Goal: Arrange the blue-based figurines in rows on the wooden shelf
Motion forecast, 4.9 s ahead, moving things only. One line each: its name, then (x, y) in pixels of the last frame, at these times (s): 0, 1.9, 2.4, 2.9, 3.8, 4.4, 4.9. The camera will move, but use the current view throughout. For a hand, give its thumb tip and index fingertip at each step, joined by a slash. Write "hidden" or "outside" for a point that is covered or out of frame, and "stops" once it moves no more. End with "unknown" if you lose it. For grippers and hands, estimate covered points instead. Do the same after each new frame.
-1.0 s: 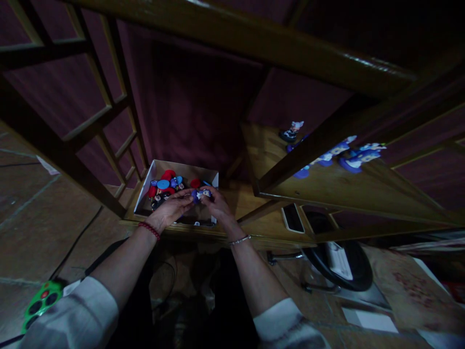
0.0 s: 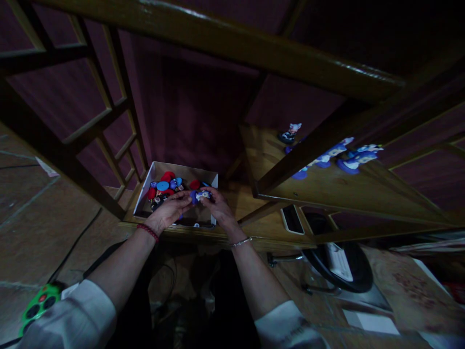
small figurine with blue base: (201, 196) (199, 202) (197, 205) (195, 205) (192, 207) (189, 209) (187, 206)
left hand: (192, 199)/(193, 194) (192, 210)/(196, 209) (190, 210)/(195, 207) unknown
right hand: (201, 198)/(201, 190) (200, 208)/(195, 200) (199, 210)/(193, 201) (198, 207)/(191, 203) (196, 207)/(190, 202) (195, 211)/(187, 203) (195, 210)/(189, 206)

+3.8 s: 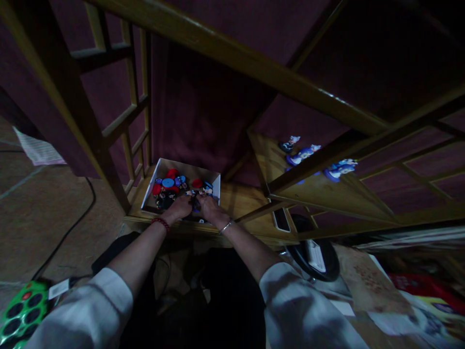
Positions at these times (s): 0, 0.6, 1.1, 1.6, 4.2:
right hand: (201, 204)/(195, 200) (200, 208)/(191, 200) (199, 207)/(193, 203) (198, 206)/(194, 203) (205, 202)/(203, 195)

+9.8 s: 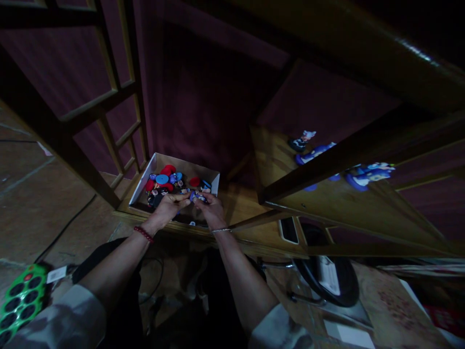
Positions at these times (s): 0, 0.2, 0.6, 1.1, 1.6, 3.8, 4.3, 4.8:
small figurine with blue base: (197, 197) (198, 195) (198, 194) (199, 193) (197, 198) (206, 239) (231, 262) (234, 264)
right hand: (194, 198)/(196, 194) (196, 196)/(197, 192) (196, 196)/(195, 193) (196, 194)/(198, 187) (196, 201)/(195, 193) (203, 259)/(203, 244) (227, 272)/(228, 257) (227, 274)/(229, 259)

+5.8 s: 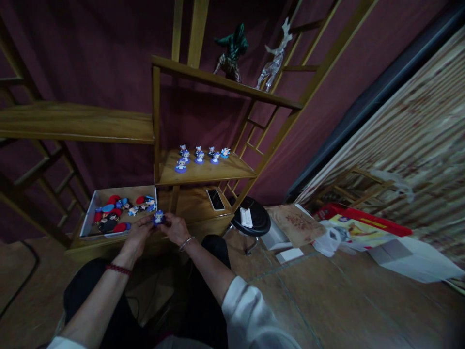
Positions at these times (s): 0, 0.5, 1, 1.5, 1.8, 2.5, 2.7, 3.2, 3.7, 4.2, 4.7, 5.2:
small figurine with blue base: (158, 218) (160, 221) (179, 216) (194, 212) (198, 207) (207, 200) (210, 197) (218, 186) (220, 175) (210, 168) (206, 166) (207, 165)
right hand: (158, 226)/(158, 220) (160, 230)/(160, 223) (178, 224)/(179, 214) (194, 220)/(194, 211) (199, 215)/(199, 206) (208, 207)/(208, 199) (210, 205)/(210, 197) (218, 194)/(217, 184) (220, 181)/(221, 174) (210, 175)/(210, 168) (205, 172)/(205, 165) (204, 172)/(206, 169)

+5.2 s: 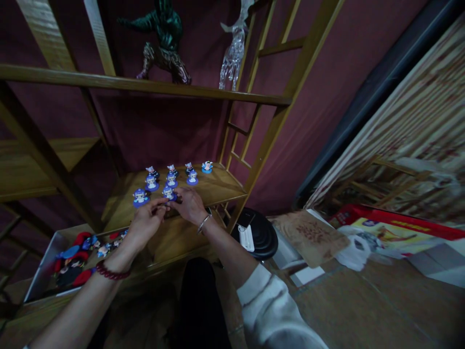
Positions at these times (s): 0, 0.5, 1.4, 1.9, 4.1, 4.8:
small figurine with blue base: (169, 195) (169, 191) (169, 193) (170, 194) hidden (205, 174)
left hand: (169, 206)/(170, 200) (169, 203)/(170, 199) (166, 216)/(171, 208) (166, 215)/(173, 209) (213, 193)/(215, 192) (200, 194)/(205, 192)

